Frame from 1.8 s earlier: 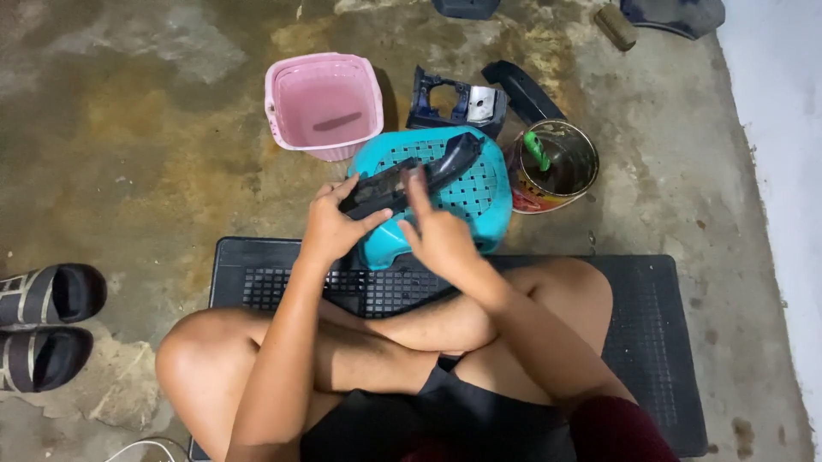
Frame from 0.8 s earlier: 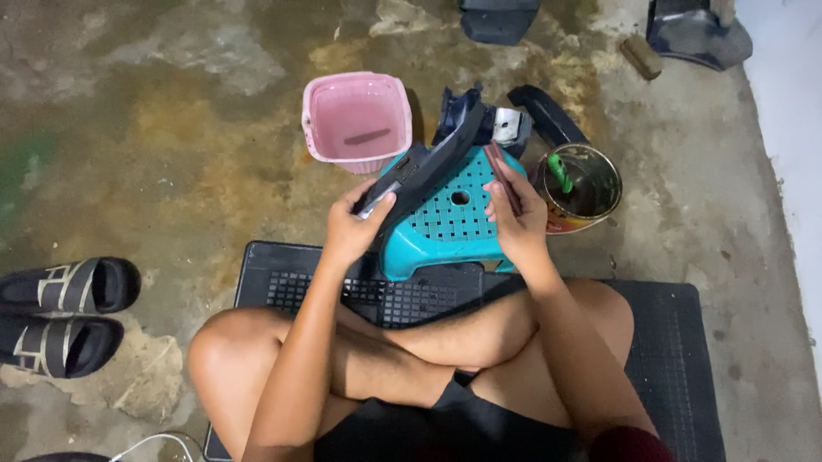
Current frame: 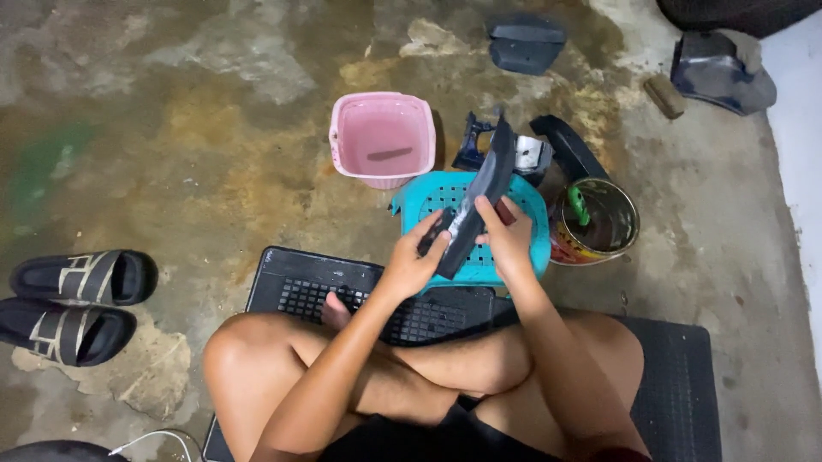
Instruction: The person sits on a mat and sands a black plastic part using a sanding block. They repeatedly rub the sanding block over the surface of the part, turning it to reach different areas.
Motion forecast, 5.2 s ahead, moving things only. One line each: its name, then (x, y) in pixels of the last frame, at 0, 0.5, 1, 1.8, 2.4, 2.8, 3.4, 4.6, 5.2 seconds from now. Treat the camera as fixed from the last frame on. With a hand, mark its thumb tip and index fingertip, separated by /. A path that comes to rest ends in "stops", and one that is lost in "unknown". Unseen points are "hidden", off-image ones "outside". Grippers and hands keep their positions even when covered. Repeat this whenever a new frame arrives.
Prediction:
long black plastic part: (480, 196) (454, 215) (440, 235) (481, 214) (492, 207) (490, 206) (476, 210) (480, 204) (479, 176)
reddish-brown sanding block: (503, 212) (484, 228) (473, 240) (506, 222) (517, 218) (514, 217) (501, 223) (508, 212) (507, 186)
left hand: (447, 235)/(443, 212) (446, 244)/(440, 194) (442, 243)/(423, 186) (464, 262)/(463, 216) (472, 270)/(473, 225) (472, 270)/(472, 226) (468, 271)/(463, 216) (385, 167)/(380, 169) (386, 134)/(377, 147)
right hand: (476, 194)/(496, 196) (445, 232)/(467, 209) (436, 246)/(448, 229) (473, 212)/(488, 203) (486, 198)/(502, 191) (481, 197)/(499, 193) (467, 212)/(477, 199) (477, 193)/(490, 192) (478, 171)/(484, 164)

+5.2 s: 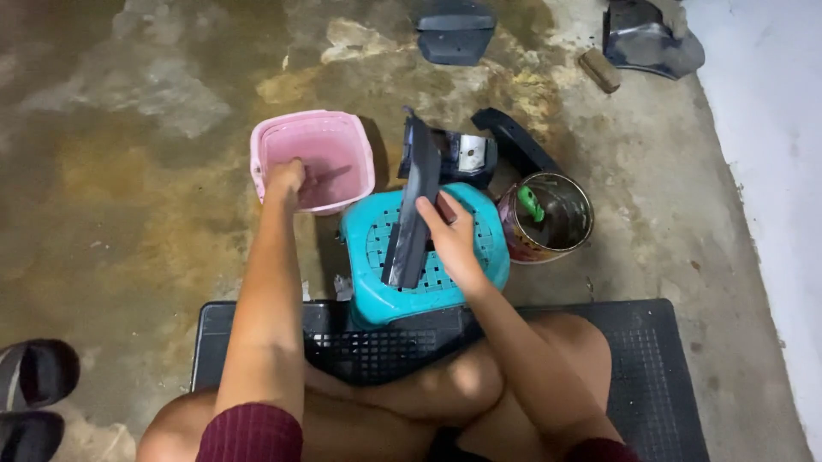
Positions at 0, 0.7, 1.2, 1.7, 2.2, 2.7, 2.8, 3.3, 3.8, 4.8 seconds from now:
long black plastic part: (414, 203) (407, 208) (416, 216) (454, 175) (474, 181) (463, 186) (468, 181) (492, 178) (474, 177) (294, 211)
reddish-brown sanding block: (444, 208) (437, 211) (447, 206) (471, 202) (491, 198) (479, 202) (487, 201) (511, 197) (487, 206) (424, 217)
left hand: (315, 164)/(311, 177) (325, 121)/(335, 134) (440, 157)/(449, 146) (473, 244)/(457, 185) (471, 262)/(458, 204) (474, 176)/(459, 130) (475, 187)/(464, 143) (478, 221)/(464, 164) (452, 273)/(456, 204) (333, 247)/(270, 213)
right hand: (410, 199)/(417, 187) (398, 205)/(409, 197) (426, 199)/(436, 184) (445, 187)/(455, 176) (469, 179)/(482, 169) (458, 187)/(471, 172) (464, 183)/(477, 169) (490, 171)/(499, 164) (463, 187)/(474, 177) (415, 223)/(422, 214)

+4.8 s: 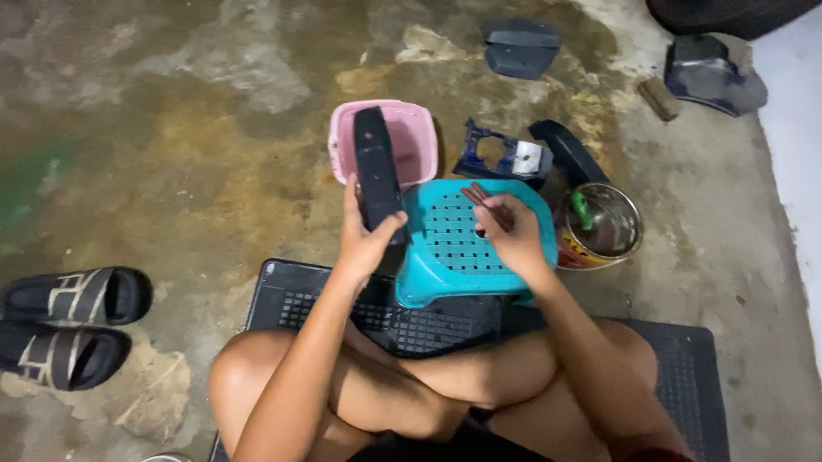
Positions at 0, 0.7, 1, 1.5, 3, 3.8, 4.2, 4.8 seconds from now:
long black plastic part: (378, 175) (318, 157) (325, 159) (333, 163) (470, 249) (467, 249) (468, 248) (476, 246)
reddish-brown sanding block: (488, 207) (398, 175) (403, 159) (415, 142) (532, 211) (484, 220) (497, 216) (560, 202)
left hand: (407, 214)/(354, 173) (338, 184)/(294, 163) (343, 184)/(302, 163) (349, 188)/(311, 166) (453, 311)/(453, 237) (449, 289)/(446, 235) stops
right hand: (479, 210)/(486, 204) (398, 186)/(399, 182) (407, 170)/(410, 162) (408, 129)/(404, 143) (526, 212)/(523, 201) (481, 249)/(474, 224) (489, 232)/(488, 211) (574, 207)/(565, 194)

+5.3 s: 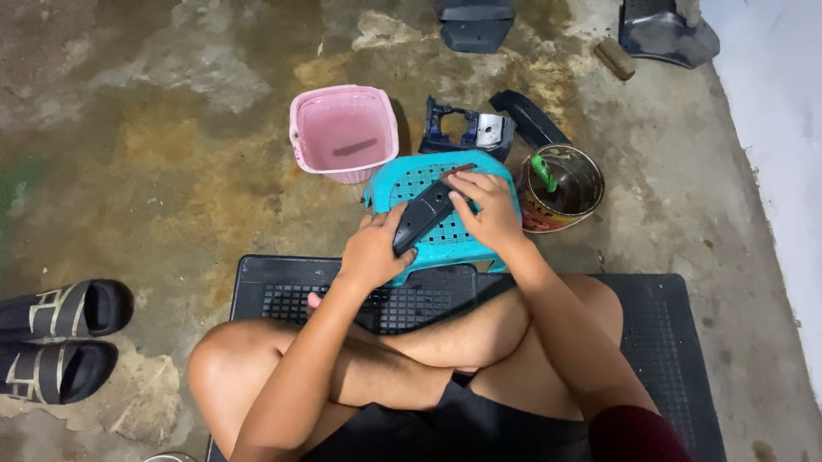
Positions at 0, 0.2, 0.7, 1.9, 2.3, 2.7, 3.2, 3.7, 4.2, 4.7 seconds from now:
reddish-brown sanding block: (461, 175) (452, 182) (452, 189) (449, 205) (463, 186) (450, 192) (443, 190) (440, 191) (442, 188) (460, 167)
right hand: (450, 194)/(446, 179) (444, 206)/(440, 194) (440, 213)/(439, 205) (432, 221)/(431, 213) (447, 202)/(449, 201) (437, 205)/(438, 201) (433, 202)/(432, 199) (427, 209)/(429, 204) (427, 207)/(427, 202) (451, 176)/(454, 176)

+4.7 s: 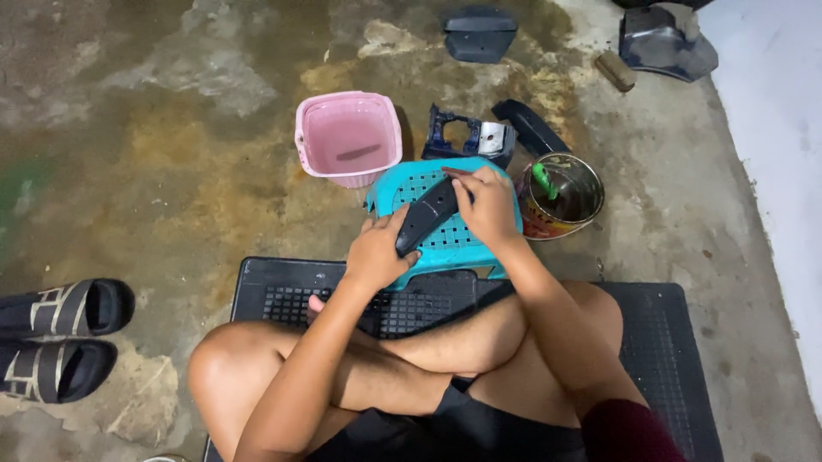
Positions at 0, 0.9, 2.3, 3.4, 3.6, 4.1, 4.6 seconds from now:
reddish-brown sanding block: (462, 175) (447, 192) (453, 181) (460, 197) (459, 181) (469, 183) (475, 176)
right hand: (453, 183)/(457, 183) (438, 203)/(440, 200) (436, 195)/(448, 186) (430, 210)/(437, 193) (447, 193)/(453, 184) (464, 207)/(448, 186) (477, 206)/(450, 182)

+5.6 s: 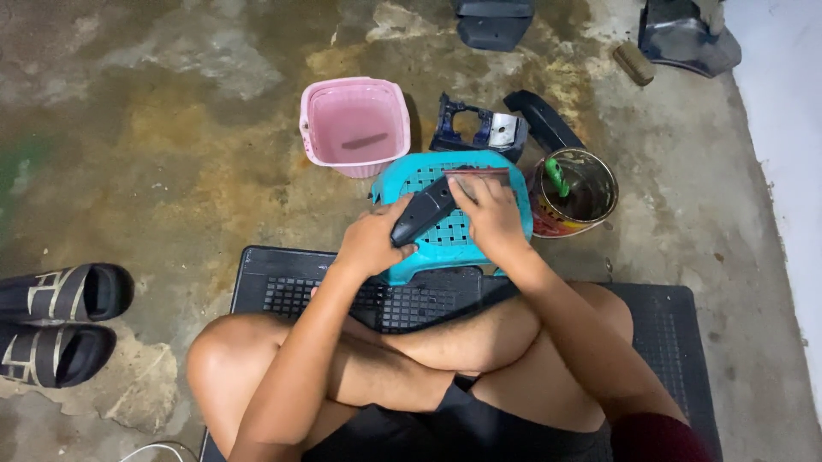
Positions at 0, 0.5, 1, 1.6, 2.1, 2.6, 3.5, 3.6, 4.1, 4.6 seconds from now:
long black plastic part: (429, 208) (429, 208) (428, 207) (429, 207) (428, 209) (429, 207) (431, 209) (437, 205) (441, 197) (442, 185)
reddish-brown sanding block: (478, 177) (476, 178) (476, 184) (485, 177) (479, 177) (468, 164) (465, 158) (494, 154) (518, 146) (518, 147)
left hand: (413, 250)/(410, 194) (412, 248)/(411, 193) (411, 249)/(409, 191) (412, 248)/(410, 192) (411, 249)/(407, 193) (412, 247)/(408, 190) (411, 247)/(409, 192) (413, 247)/(408, 192) (411, 242)/(412, 187) (412, 229)/(411, 180)
right hand: (476, 209)/(451, 181) (476, 205)/(450, 180) (471, 207)/(448, 178) (470, 204)/(459, 172) (468, 207)/(454, 175) (466, 194)/(443, 176) (472, 187)/(444, 179) (493, 178)/(470, 163) (517, 175)/(510, 148) (514, 174)/(508, 149)

